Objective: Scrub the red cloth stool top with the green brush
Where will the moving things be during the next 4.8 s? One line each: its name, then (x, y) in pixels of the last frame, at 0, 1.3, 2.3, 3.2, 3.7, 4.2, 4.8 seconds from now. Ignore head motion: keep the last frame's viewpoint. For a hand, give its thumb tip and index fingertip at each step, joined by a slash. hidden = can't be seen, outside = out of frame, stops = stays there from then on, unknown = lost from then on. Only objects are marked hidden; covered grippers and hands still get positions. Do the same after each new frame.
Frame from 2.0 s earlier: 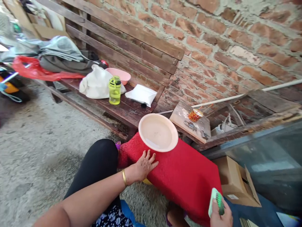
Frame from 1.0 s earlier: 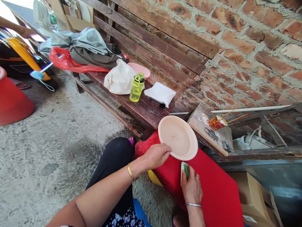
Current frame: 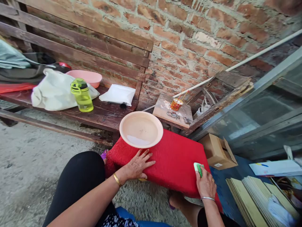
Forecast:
green scrub brush: (199, 170) (163, 130) (183, 141) (218, 170) (186, 159) (196, 167) (216, 177)
left hand: (146, 180)/(155, 162) (139, 178)/(152, 162) (139, 176)/(152, 161) (140, 174)/(152, 159) (137, 171)/(149, 157) (139, 172)/(150, 157) (140, 172)/(150, 157)
right hand: (198, 171)/(201, 167) (162, 134)/(161, 129) (183, 141)/(184, 139) (217, 168)/(219, 166) (185, 165)/(184, 157) (196, 171)/(195, 164) (217, 176)/(217, 174)

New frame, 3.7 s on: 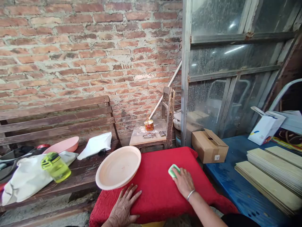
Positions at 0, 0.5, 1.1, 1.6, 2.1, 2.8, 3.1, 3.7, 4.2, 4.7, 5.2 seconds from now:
green scrub brush: (174, 171) (184, 173) (211, 172) (197, 168) (186, 172) (165, 176) (193, 164) (184, 170) (147, 187) (183, 159) (158, 166)
right hand: (175, 178)/(172, 169) (185, 178)/(183, 170) (209, 170)/(211, 168) (196, 170)/(198, 165) (186, 177)/(185, 170) (167, 181)/(164, 173) (189, 165)/(192, 161) (184, 173)/(184, 166) (150, 189)/(145, 183) (180, 160)/(183, 156) (161, 171)/(158, 165)

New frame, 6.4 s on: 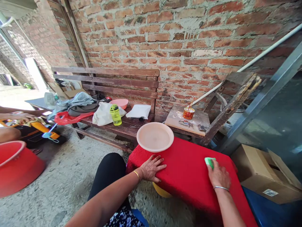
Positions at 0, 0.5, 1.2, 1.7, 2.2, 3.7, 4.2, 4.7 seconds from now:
green scrub brush: (210, 163) (199, 161) (184, 161) (185, 163) (216, 167) hidden (186, 165) (171, 171)
left hand: (159, 183)/(166, 165) (159, 182)/(166, 165) (160, 180)/(166, 165) (161, 178)/(166, 165) (161, 178)/(166, 165) (175, 177)/(173, 173) (179, 180)/(179, 176) (140, 182)/(140, 181)
right hand: (210, 164)/(213, 161) (199, 165)/(200, 159) (184, 165)/(183, 159) (185, 167)/(186, 160) (212, 165)/(219, 164) unknown

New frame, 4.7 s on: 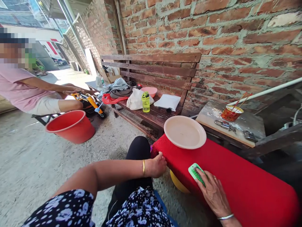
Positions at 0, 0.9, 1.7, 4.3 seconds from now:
green scrub brush: (197, 173) (217, 168) (211, 157) (290, 209)
left hand: (163, 170)/(163, 169) (150, 142)/(149, 138) (167, 138)/(164, 139) (163, 139)/(163, 137)
right hand: (198, 179)/(197, 168) (214, 169)/(219, 165) (210, 156)/(216, 155) (280, 207)/(286, 204)

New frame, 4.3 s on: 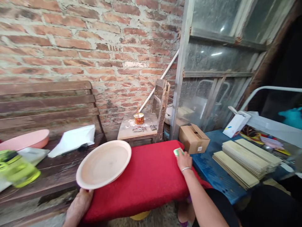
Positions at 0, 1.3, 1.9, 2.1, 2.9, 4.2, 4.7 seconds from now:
green scrub brush: (178, 153) (156, 164) (134, 186) (135, 183) (133, 194) (159, 162) (163, 158)
left hand: (91, 191)/(91, 187) (91, 186)/(89, 190) stops
right hand: (176, 156)/(177, 151) (158, 168)/(156, 162) (137, 191)/(132, 184) (140, 187)/(135, 181) (139, 196)/(131, 190) (159, 162)/(160, 157) (162, 161)/(163, 156)

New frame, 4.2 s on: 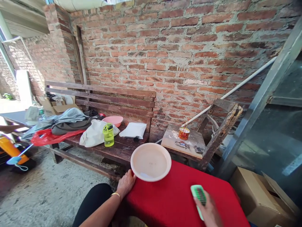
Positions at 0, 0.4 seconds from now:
green scrub brush: (199, 197) (205, 195)

